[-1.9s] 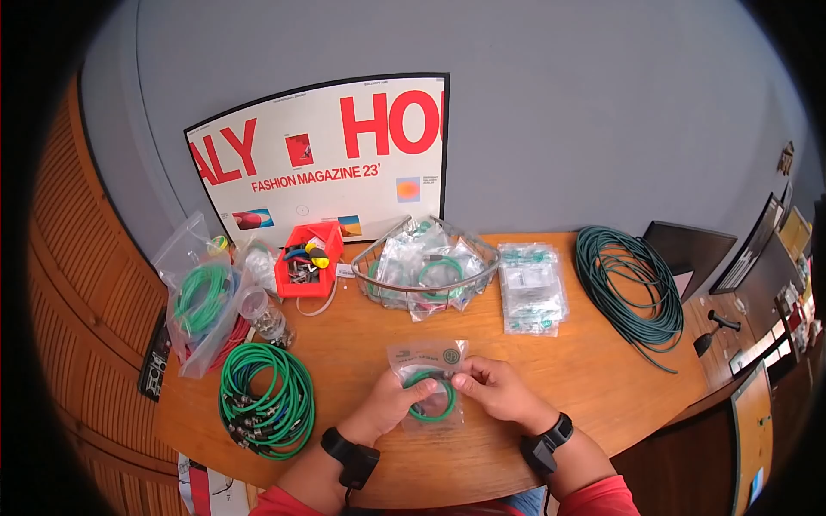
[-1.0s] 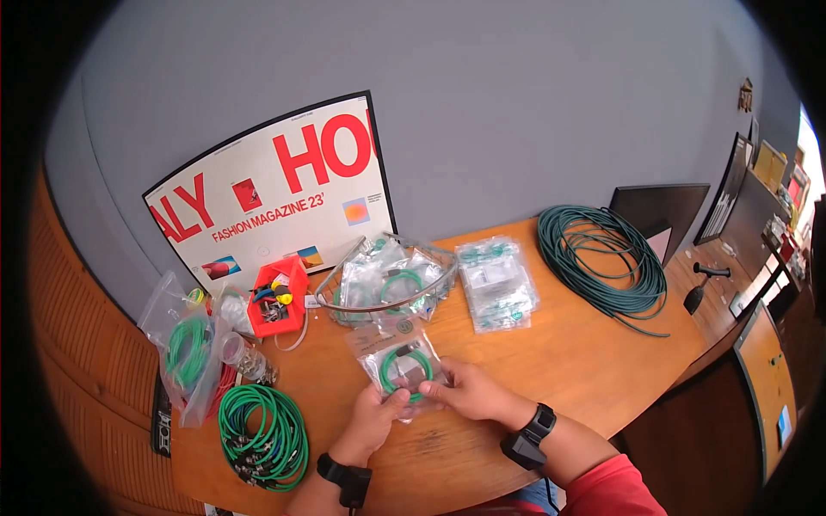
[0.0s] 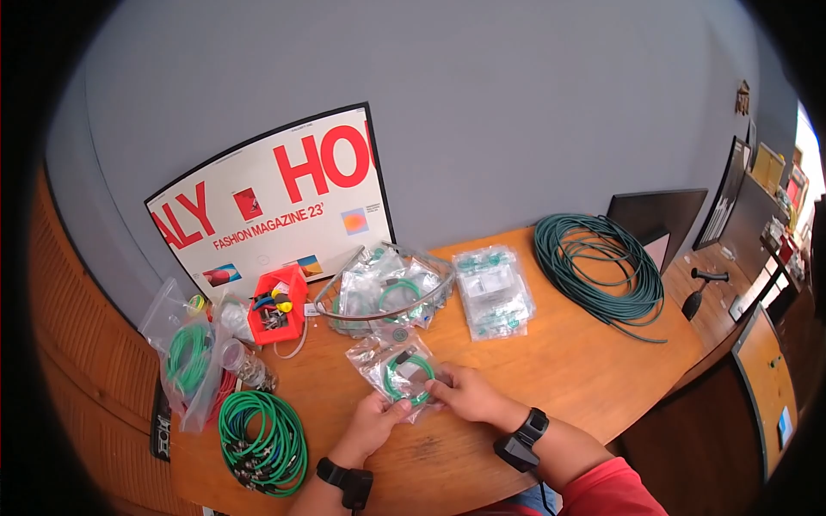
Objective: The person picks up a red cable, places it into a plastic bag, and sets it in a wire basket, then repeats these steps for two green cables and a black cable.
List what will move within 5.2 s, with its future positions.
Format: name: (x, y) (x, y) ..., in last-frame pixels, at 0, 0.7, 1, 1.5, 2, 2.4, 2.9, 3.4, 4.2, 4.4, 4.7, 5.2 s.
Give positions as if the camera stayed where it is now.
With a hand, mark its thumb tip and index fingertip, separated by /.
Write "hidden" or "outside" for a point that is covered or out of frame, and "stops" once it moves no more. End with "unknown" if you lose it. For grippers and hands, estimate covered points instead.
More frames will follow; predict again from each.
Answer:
clear bag containing a coiled green cable: (401, 372) (436, 264) (415, 267) (399, 276) (396, 282) (407, 278) stops
short green cable with metal connectors: hidden hidden hidden hidden hidden hidden hidden (254, 431) (203, 385) (331, 399) (383, 369) (391, 338)
left hand: (407, 400)/(412, 388) (407, 405)/(413, 398) (409, 404)/(415, 397) (409, 404)/(416, 397) (407, 404)/(414, 397) (409, 404)/(416, 397) (421, 423)/(418, 408) (261, 429)/(255, 430) (157, 393)/(183, 410) (255, 388)/(283, 406) (314, 365)/(336, 381) (307, 375)/(334, 377)
right hand: (427, 384)/(426, 384) (443, 283)/(443, 284) (425, 266)/(434, 257) (399, 287)/(400, 267) (402, 287)/(403, 276) (393, 336)/(396, 325) (417, 402)/(420, 392) (423, 410)/(425, 401) (422, 409)/(423, 394) (409, 406)/(407, 386) (424, 383)/(417, 391) (474, 337)/(483, 337)

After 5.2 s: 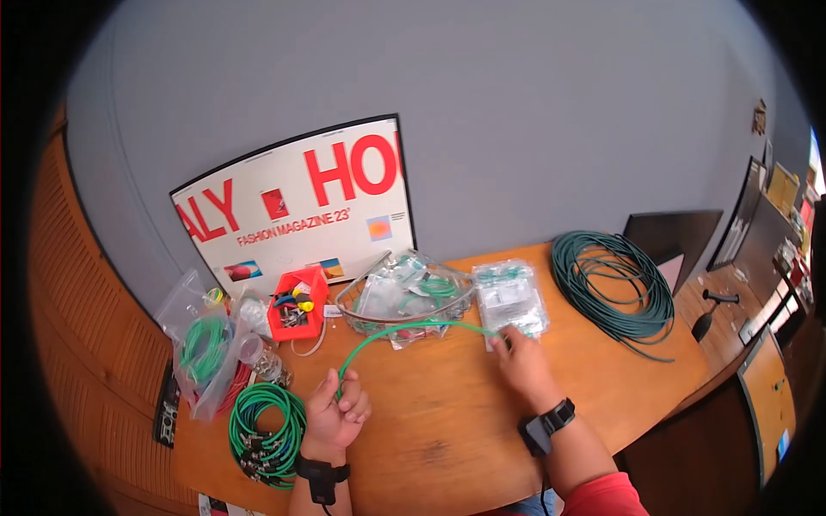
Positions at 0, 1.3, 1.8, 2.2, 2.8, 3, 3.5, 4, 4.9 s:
short green cable with metal connectors: (410, 342) (433, 398) (417, 397) (412, 402) (405, 392) (407, 391) (402, 391) (415, 384) (425, 386)
left hand: (327, 372)/(354, 376) (401, 400)/(429, 416) (384, 385)/(405, 402) (382, 387)/(405, 405) (392, 388)/(407, 394) (391, 388)/(407, 398) (374, 377)/(392, 389) (387, 378)/(402, 382) (404, 389)/(418, 388)
right hand: (490, 346)/(498, 346) (460, 364)/(468, 358) (440, 380)/(436, 388) (434, 398)/(429, 409) (419, 410)/(414, 407) (419, 404)/(414, 403) (423, 413)/(425, 412) (431, 390)/(431, 383) (441, 375)/(428, 378)

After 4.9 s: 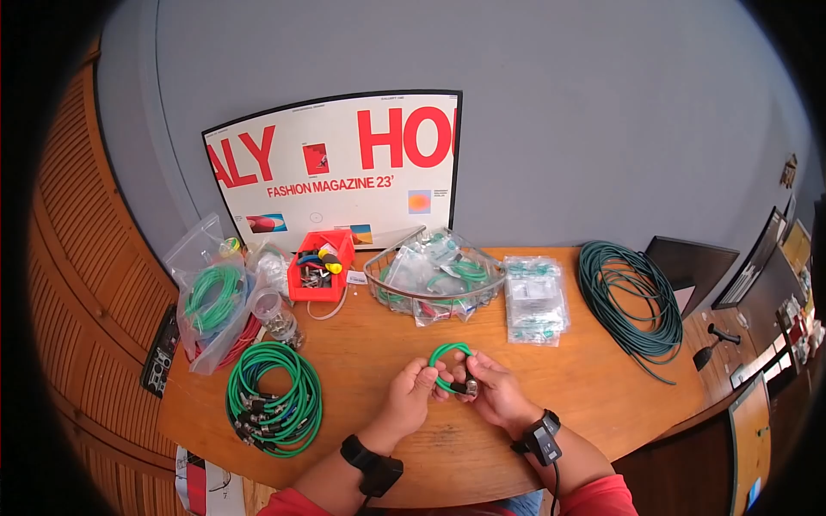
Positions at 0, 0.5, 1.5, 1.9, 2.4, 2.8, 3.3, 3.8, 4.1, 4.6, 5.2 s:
short green cable with metal connectors: (452, 368) (454, 378) (478, 356) (497, 367) (460, 370) (437, 361) (444, 364) (446, 365) (448, 365) (444, 369) (456, 372)
left hand: (432, 367)/(443, 369) (431, 367)/(442, 372) (442, 379)/(443, 369) (439, 378)/(437, 368) (459, 377)/(456, 364) (429, 366)/(433, 363) (436, 370)/(435, 359) (443, 386)/(440, 374) (440, 384)/(440, 376) (417, 363)/(428, 358) (431, 372)/(443, 384)
right hand: (471, 359)/(456, 359) (453, 381)/(446, 373) (483, 352)/(480, 348) (484, 359)/(483, 365) (466, 364)/(464, 361) (454, 370)/(451, 371) (455, 367)/(456, 365) (454, 373)/(457, 369) (458, 369)/(461, 362) (475, 355)/(476, 357) (491, 349)/(492, 347)

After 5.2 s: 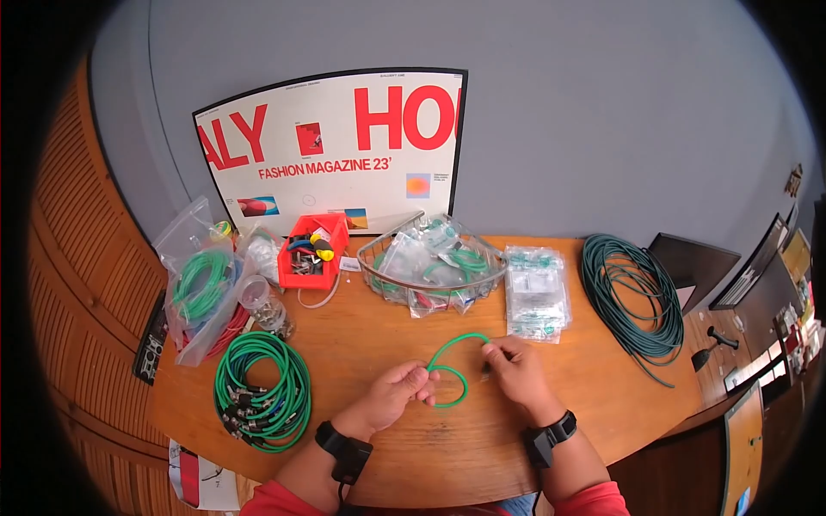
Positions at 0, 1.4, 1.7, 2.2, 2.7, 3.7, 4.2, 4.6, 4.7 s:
short green cable with metal connectors: (452, 370) (441, 359) (437, 357) (442, 359) (611, 323) (592, 336) (594, 329) (565, 317) (505, 348)
clear plastic bag with white label: hidden hidden hidden hidden (540, 290) (541, 292) (544, 291) (545, 334) (492, 380)
left hand: (425, 370)/(438, 383) (423, 367)/(428, 372) (408, 358)/(423, 362) (411, 356)/(426, 356) (435, 382)/(434, 368) (437, 384)/(436, 375) (437, 385)/(436, 375) (434, 377)/(443, 375) (422, 365)/(446, 371)
right hand: (489, 346)/(491, 344) (443, 375)/(438, 382) (451, 373)/(449, 366) (463, 364)/(455, 359) (612, 308)/(621, 298) (558, 319)/(568, 327) (575, 316)/(576, 321) (544, 333)/(544, 335) (498, 371)/(499, 372)

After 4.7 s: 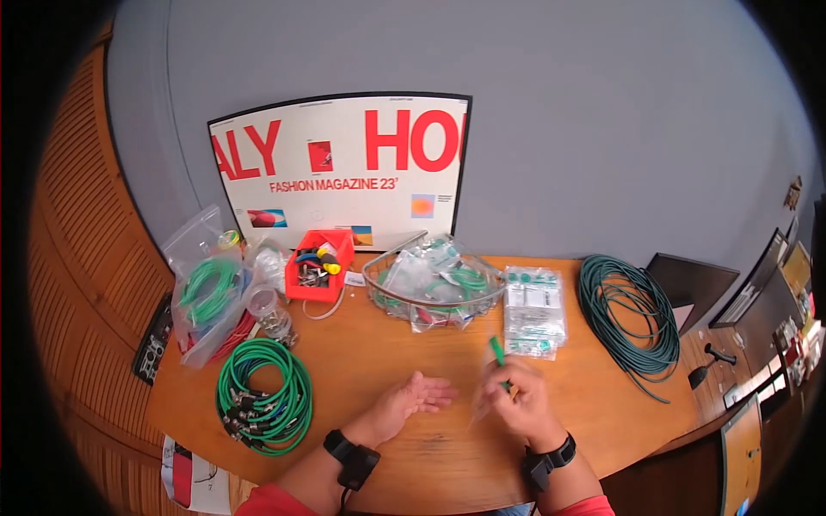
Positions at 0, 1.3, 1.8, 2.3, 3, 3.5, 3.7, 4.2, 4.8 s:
short green cable with metal connectors: (501, 360) (483, 357) (485, 370) (444, 391) (445, 392) (477, 362) (472, 367) (497, 353) (455, 382)
clear plastic bag with white label: (488, 390) (422, 359) (443, 380) (441, 353) (453, 358) (435, 364) (442, 372) (452, 381) (438, 413)
left hand: (421, 375)/(445, 383) (407, 363)/(418, 359) (425, 384)/(442, 378) (422, 376)/(427, 359) (426, 382)/(430, 364) (417, 372)/(428, 365) (430, 383)/(440, 379) (426, 384)/(427, 381) (426, 385)/(431, 393)
right hand: (493, 381)/(495, 383) (475, 372)/(479, 360) (468, 373)/(479, 379) (436, 414)/(440, 390) (432, 414)/(439, 398) (457, 383)/(467, 366) (442, 394)/(456, 370) (478, 373)/(481, 368) (453, 416)/(445, 410)

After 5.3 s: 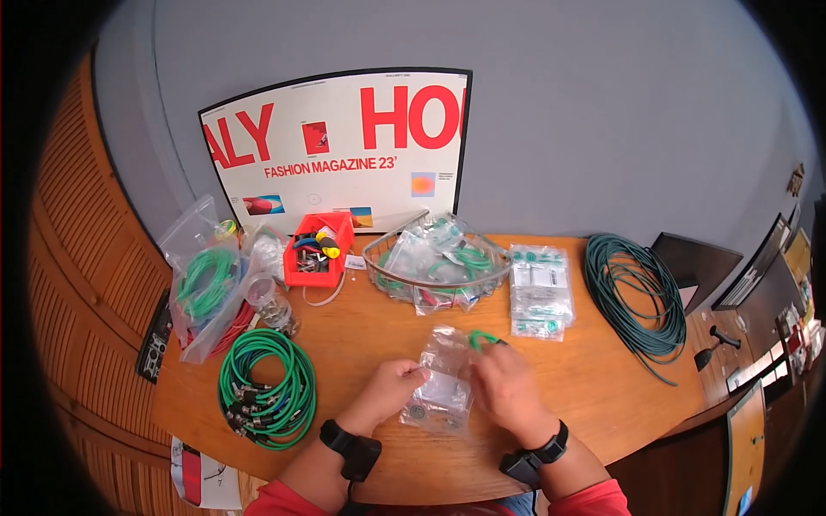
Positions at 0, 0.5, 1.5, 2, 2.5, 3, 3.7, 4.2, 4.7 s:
short green cable with metal connectors: (484, 348) (493, 362) (461, 384) (450, 380) (450, 367) (436, 383) (429, 375) stops
left hand: (429, 371)/(431, 378) (422, 362)/(427, 372) (447, 380)/(454, 367) (441, 371)/(454, 364) (450, 381)/(464, 378) (440, 368)/(451, 362) (425, 357)/(441, 352) (429, 356)/(442, 354) (424, 356)/(434, 355)
right hand: (478, 376)/(472, 360) (504, 346)/(503, 337) (465, 367)/(466, 358) (470, 360)/(468, 356) (476, 355)/(471, 349) (458, 369)/(461, 367) (458, 381)/(462, 369) (471, 370)/(473, 369) (467, 370)/(468, 362)

